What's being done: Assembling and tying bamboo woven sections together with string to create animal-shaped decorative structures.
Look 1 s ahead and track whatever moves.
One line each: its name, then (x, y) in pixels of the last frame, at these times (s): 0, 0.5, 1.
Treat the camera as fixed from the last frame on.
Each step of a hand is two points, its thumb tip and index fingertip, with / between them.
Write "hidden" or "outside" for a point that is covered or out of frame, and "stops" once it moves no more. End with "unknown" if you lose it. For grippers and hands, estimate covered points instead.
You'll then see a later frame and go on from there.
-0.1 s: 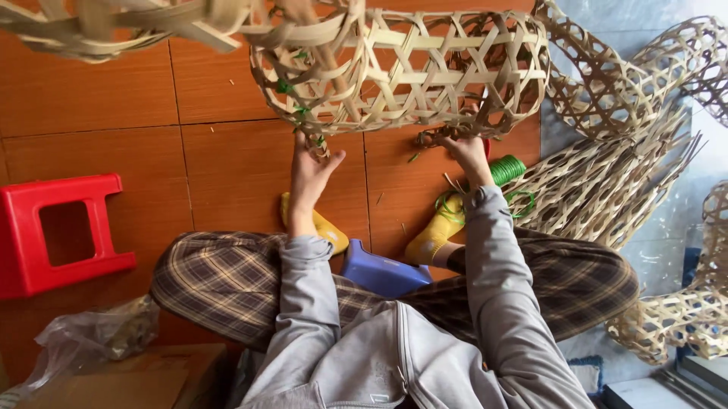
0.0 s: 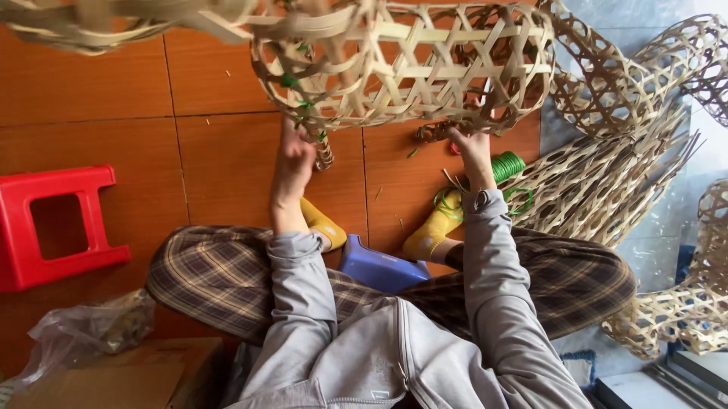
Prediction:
left hand: (307, 147)/(298, 99) (280, 114)/(297, 113) (273, 118)/(285, 106)
right hand: (442, 132)/(452, 120) (444, 129)/(453, 119) (457, 128)/(457, 123)

